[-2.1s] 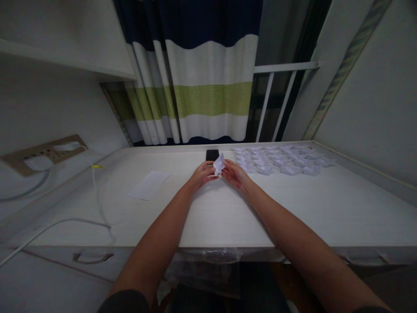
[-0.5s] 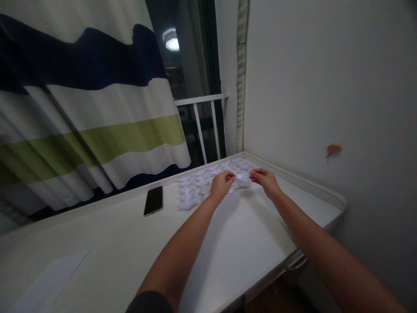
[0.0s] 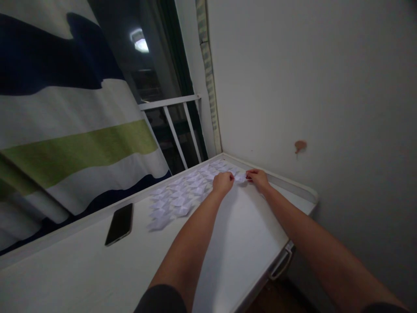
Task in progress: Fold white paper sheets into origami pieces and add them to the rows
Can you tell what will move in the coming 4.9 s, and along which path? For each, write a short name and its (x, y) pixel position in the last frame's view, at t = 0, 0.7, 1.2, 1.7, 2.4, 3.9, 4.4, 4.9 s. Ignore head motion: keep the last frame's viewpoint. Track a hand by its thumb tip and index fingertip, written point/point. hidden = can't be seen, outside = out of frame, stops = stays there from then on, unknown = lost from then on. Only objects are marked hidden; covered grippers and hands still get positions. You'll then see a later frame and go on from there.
left hand: (232, 180)/(234, 180) (232, 178)/(233, 179) (233, 190)/(229, 179) (227, 194)/(228, 181) (226, 191)/(227, 178) (86, 269)/(95, 262) (84, 276)/(84, 292) (74, 287)/(83, 294)
right hand: (246, 174)/(246, 173) (244, 172)/(244, 172) (243, 173)/(243, 171) (243, 173)/(243, 171) (243, 173)/(243, 171) (219, 191)/(220, 189) (147, 226)/(153, 231) (130, 251)/(136, 256)

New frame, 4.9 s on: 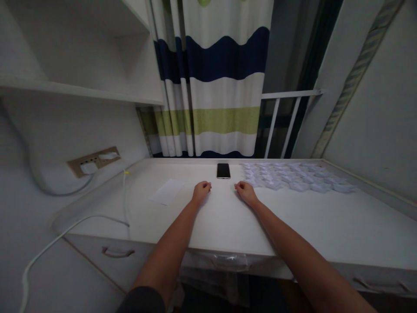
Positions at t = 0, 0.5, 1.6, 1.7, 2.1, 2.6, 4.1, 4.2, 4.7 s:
white paper sheet: (167, 191) (167, 190) (167, 176) (185, 176) (221, 174) (228, 185) (230, 195) (229, 190) (230, 190)
left hand: (210, 184)/(211, 190) (173, 191)/(168, 186) (166, 179)/(164, 173) unknown
right hand: (236, 185)/(237, 190) (236, 185)/(237, 190) (236, 185)/(237, 190) (236, 184)/(236, 189) (234, 180)/(232, 183) (234, 186)/(236, 187) (233, 186)/(234, 180) stops

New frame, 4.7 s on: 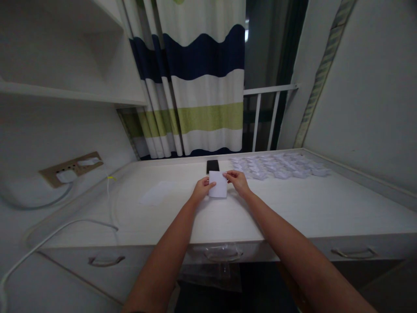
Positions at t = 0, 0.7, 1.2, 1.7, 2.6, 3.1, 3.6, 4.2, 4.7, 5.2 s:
right hand: (223, 174)/(223, 176) (222, 175)/(224, 177) (222, 176)/(224, 178) (220, 178)/(223, 179) (226, 172)/(228, 174) (228, 171)/(230, 173) (230, 170)/(232, 172) (228, 172)/(231, 174) (223, 178)/(224, 173) (222, 180)/(221, 176)

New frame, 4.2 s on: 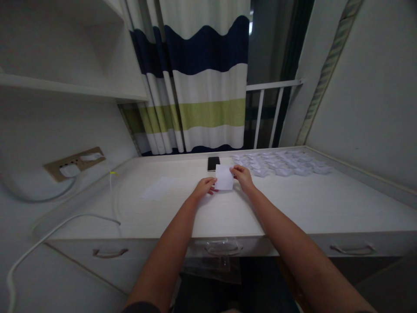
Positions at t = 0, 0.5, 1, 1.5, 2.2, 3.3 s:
left hand: (218, 179)/(218, 183) (214, 177)/(213, 179) (212, 177)/(212, 173) (210, 176)/(214, 175) (218, 181)/(215, 169) (217, 177)/(216, 178)
right hand: (229, 169)/(232, 170) (224, 174)/(225, 169) (223, 177)/(222, 173) (224, 178)/(220, 176) (219, 178)/(218, 176) (220, 175)/(219, 175)

